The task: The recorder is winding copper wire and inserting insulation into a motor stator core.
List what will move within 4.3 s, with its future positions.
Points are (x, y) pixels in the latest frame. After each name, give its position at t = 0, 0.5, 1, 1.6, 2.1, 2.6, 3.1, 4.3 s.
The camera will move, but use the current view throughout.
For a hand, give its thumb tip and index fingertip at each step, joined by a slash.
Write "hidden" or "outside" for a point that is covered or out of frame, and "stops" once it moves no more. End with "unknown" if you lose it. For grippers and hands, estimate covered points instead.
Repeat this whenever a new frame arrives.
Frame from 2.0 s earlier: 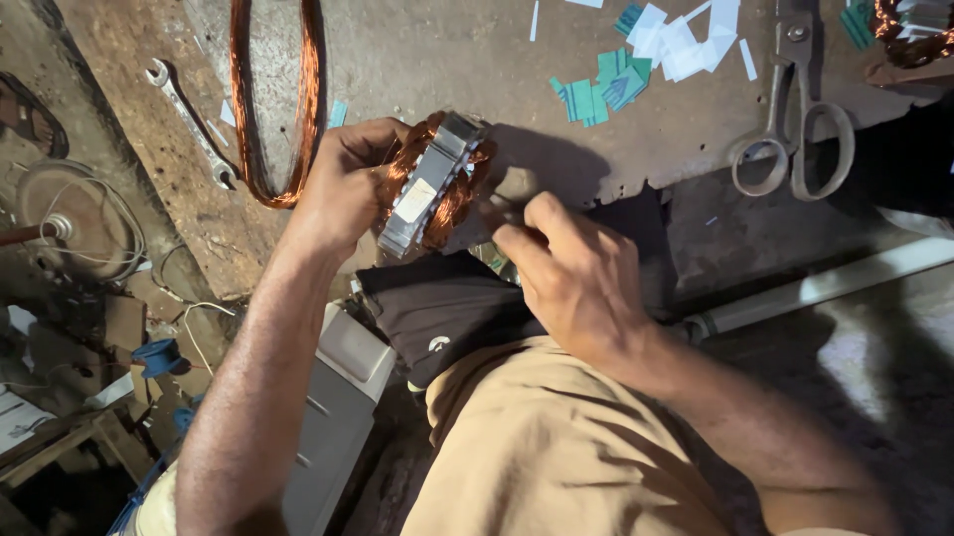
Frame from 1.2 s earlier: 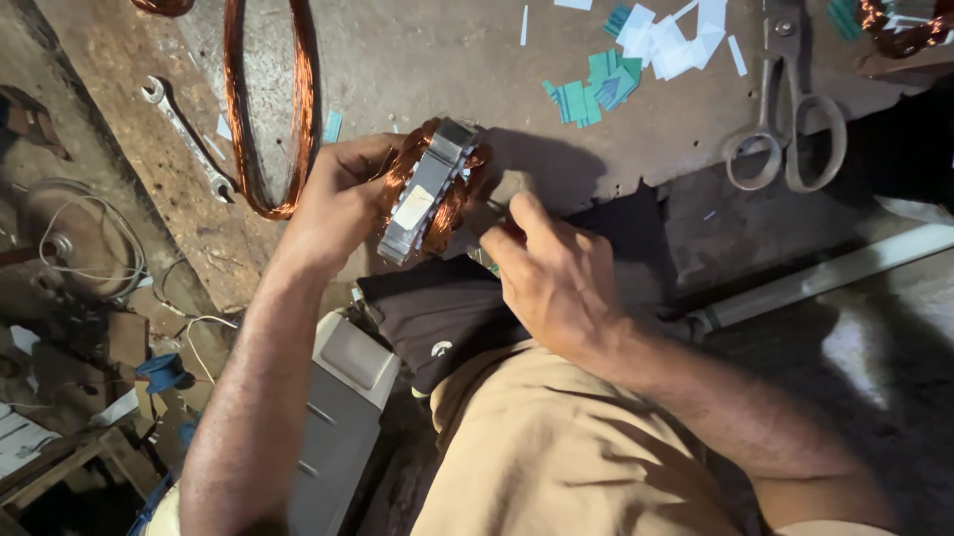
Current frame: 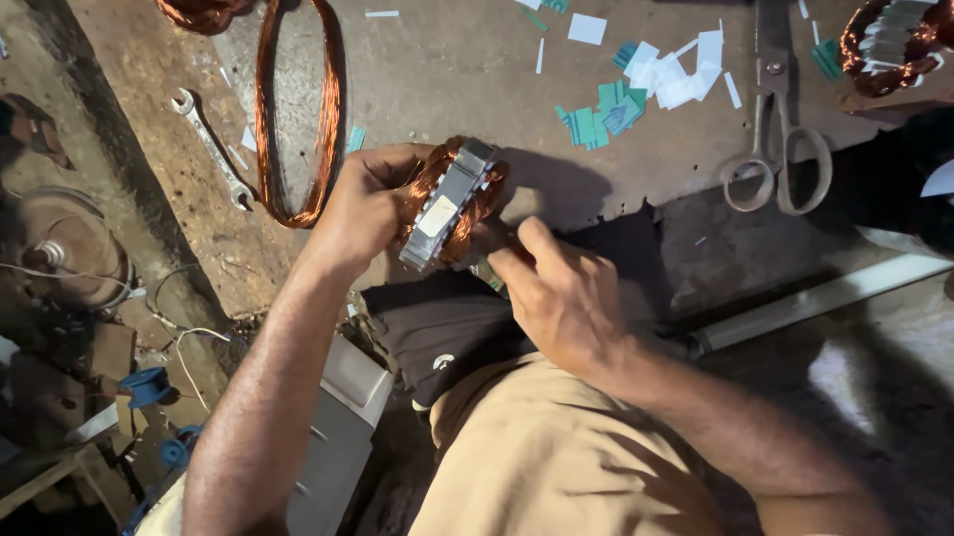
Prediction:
red-handled screwdriver: hidden hidden hidden (472, 270) (475, 274) (478, 278) (478, 278) (493, 101)
left hand: (439, 194)/(456, 163) (433, 196)/(455, 162) (428, 201)/(451, 163) (436, 196)/(456, 158) (446, 193)/(461, 163) (454, 195)/(466, 157) (451, 193)/(465, 154) (441, 213)/(452, 149)
right hand: (510, 266)/(490, 248) (508, 267)/(499, 257) (512, 270)/(508, 256) (488, 266)/(488, 255) (497, 256)/(488, 241) (498, 247)/(489, 237) (497, 250)/(492, 242) (692, 120)/(698, 86)

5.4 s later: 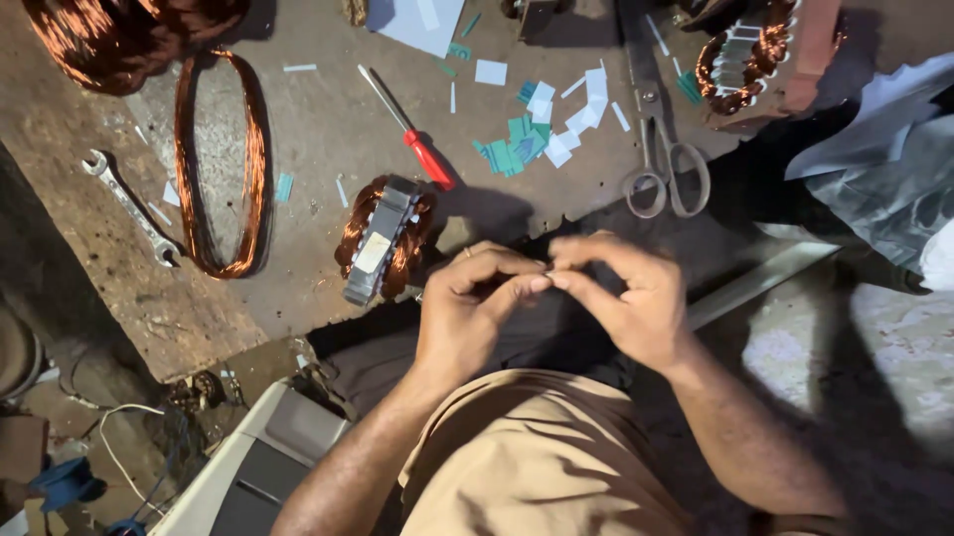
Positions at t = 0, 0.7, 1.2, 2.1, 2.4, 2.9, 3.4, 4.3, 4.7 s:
large metal scissors: (654, 130) (586, 302) (558, 329) (648, 124) stops
small white insulation paper piece: (546, 272) (529, 236) (532, 241) (538, 255) (539, 269) hidden hidden hidden hidden
left hand: (540, 280)/(537, 266) (535, 250)/(534, 226) (536, 252)/(538, 227) (533, 259)/(532, 235) (530, 274)/(532, 255) (512, 313)/(515, 304) (316, 217)/(318, 217) (383, 233)/(386, 217) (385, 230)/(390, 220)
right hand: (566, 269)/(565, 257) (554, 359)/(569, 356) (529, 369)/(541, 358) (598, 229)/(608, 197) (543, 280)/(550, 256) (537, 323)/(541, 308) (439, 267)/(439, 250) (436, 267)/(443, 255) (468, 265)/(441, 257)

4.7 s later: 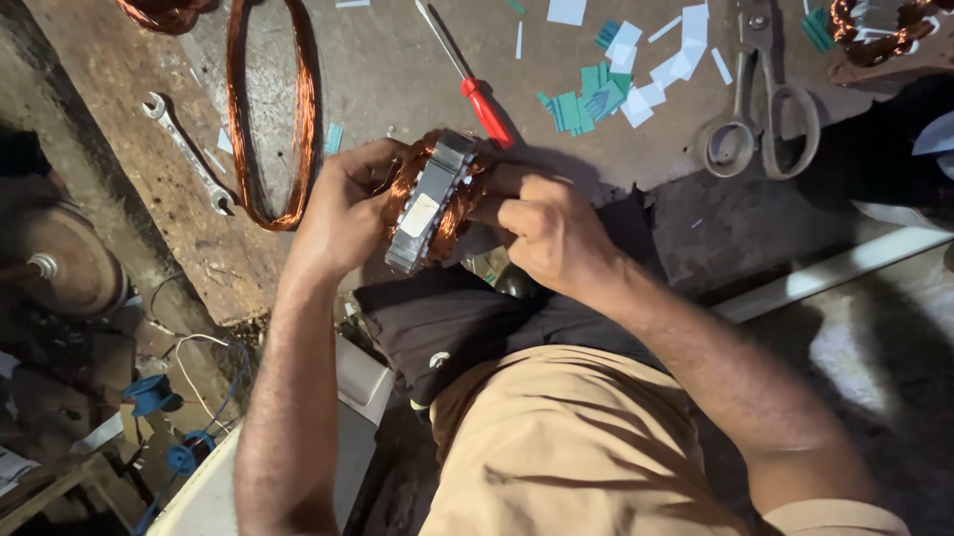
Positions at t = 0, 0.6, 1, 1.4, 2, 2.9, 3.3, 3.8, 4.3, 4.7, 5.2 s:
stator core with copper windings and a white label: (432, 199) (430, 201) (432, 198) (415, 205) (404, 218) (292, 260) (306, 266) (276, 258) (303, 249) (314, 239) (328, 224)
left hand: (424, 180)/(430, 170) (421, 188)/(425, 176) (426, 185)/(431, 178) (417, 190)/(420, 168) (455, 132)/(381, 76) (390, 199)/(410, 164) (407, 222)/(428, 148) (385, 238)/(393, 163) (389, 247)/(408, 181) (391, 244)/(416, 177) (402, 229)/(424, 166)
right hand: (510, 225)/(483, 214) (506, 225)/(524, 223) (509, 209)/(518, 214) (507, 246)/(462, 221) (473, 230)/(449, 207) (492, 244)/(473, 242) (544, 144)/(551, 133) (477, 264)/(470, 257) (473, 247)/(428, 243) (446, 262)/(422, 251) (460, 252)/(436, 247)

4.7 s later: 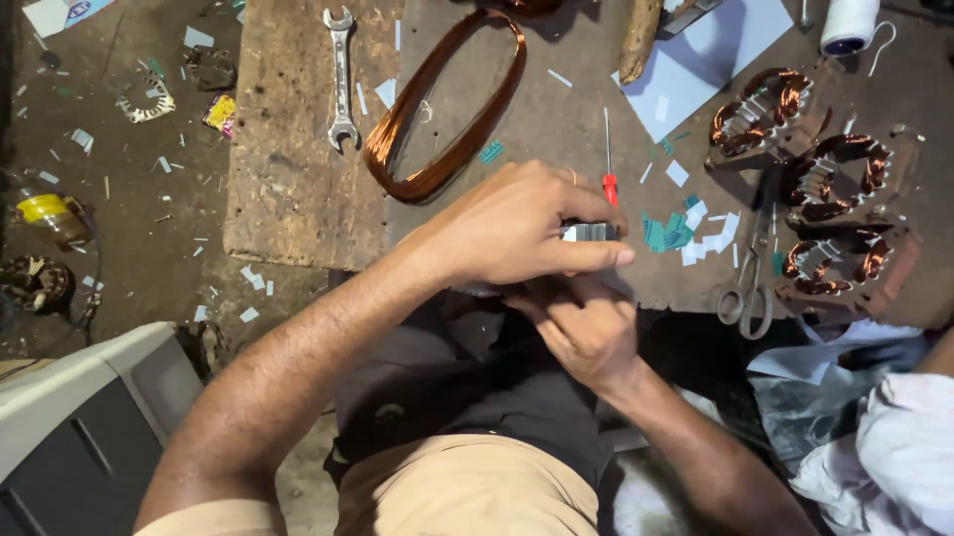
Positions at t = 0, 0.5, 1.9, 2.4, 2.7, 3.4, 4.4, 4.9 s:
stator core with copper windings and a white label: (584, 234) (593, 230) (571, 219) (528, 238) (522, 265) (563, 247) (554, 247) (567, 236)
red-handled screwdriver: (610, 173) (610, 173) (610, 173) (610, 173) (610, 173) (610, 173) (610, 177) (568, 333)
left hand: (623, 266)/(612, 230) (630, 260)/(613, 225) (621, 237)/(601, 195) (562, 325)/(529, 196) (509, 310)/(508, 259) (559, 238)/(554, 153) (561, 254)/(535, 194) (594, 229)/(559, 173)
right hand: (531, 297)/(531, 279) (536, 294)/(531, 281) (560, 308)/(556, 305) (517, 307)/(545, 267) (512, 310)/(533, 276) (645, 215)/(616, 152) (595, 196)/(620, 177) (563, 343)/(573, 316)

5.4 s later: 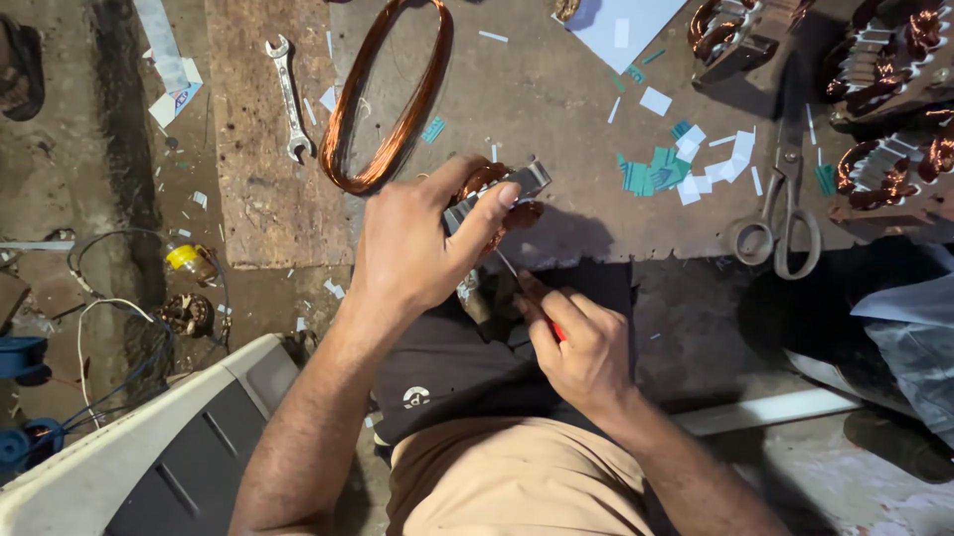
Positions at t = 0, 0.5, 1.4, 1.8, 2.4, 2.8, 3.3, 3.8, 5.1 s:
stator core with copper windings and a white label: (499, 199) (505, 189) (502, 192) (501, 190) (505, 193) (511, 193) (503, 196) (512, 197) (520, 194)
red-handled screwdriver: (531, 295) (510, 254) (502, 281) (548, 302) (528, 285) hidden hidden hidden (524, 285)
left hand: (511, 189)/(493, 174) (523, 176)/(498, 174) (517, 177)/(496, 163) (515, 170)/(498, 173) (520, 180)/(494, 177) (523, 177)/(503, 176) (509, 166)/(486, 161) (521, 169)/(535, 162) (548, 163)/(511, 156)
right hand: (529, 305)/(524, 278) (513, 251)/(500, 228) (514, 265)/(496, 239) (527, 308)/(530, 258) (533, 304)/(518, 266) (524, 296)/(507, 250) (517, 300)/(509, 255) (442, 308)/(459, 323) (479, 377)/(546, 382)

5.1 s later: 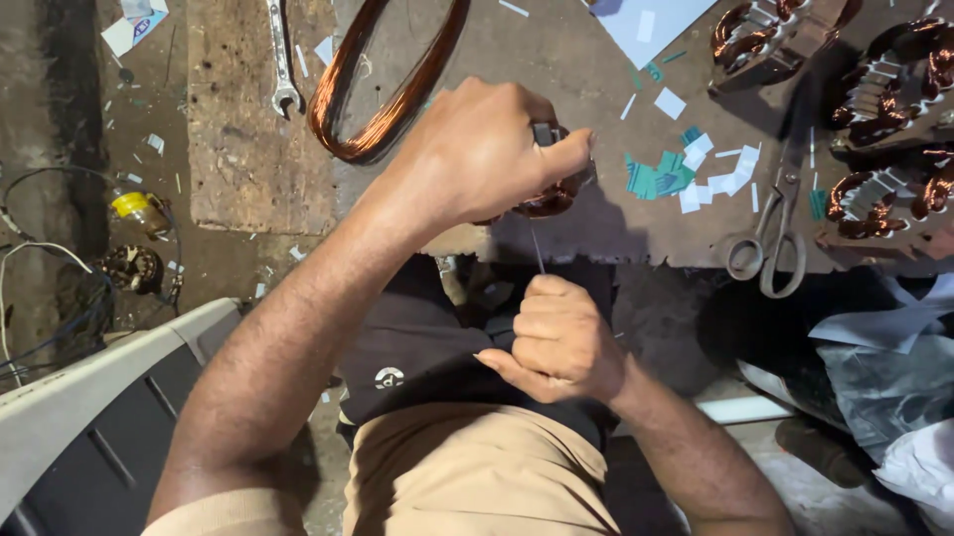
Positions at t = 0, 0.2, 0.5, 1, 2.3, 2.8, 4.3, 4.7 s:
stator core with copper windings and a white label: (546, 171) (550, 171) (552, 170) (548, 166) (562, 172) (552, 173) (516, 165) (520, 169)
red-handled screwdriver: (540, 265) (535, 257) (533, 250) (530, 240) (536, 235) (546, 273) (498, 271) (488, 268)
left hand: (584, 142)/(538, 131) (588, 153)/(549, 146) (588, 157)/(546, 156) (583, 149)/(541, 146) (598, 150)/(592, 141) (584, 134)/(587, 100) (532, 116)/(516, 79) (530, 146)/(509, 88)
right hand: (481, 355)/(550, 364) (467, 336)/(532, 353) (468, 293)/(517, 318) (459, 320)/(518, 337) (479, 301)/(526, 321) (478, 355)/(550, 370) (437, 363)/(507, 372) (442, 342)/(508, 366)

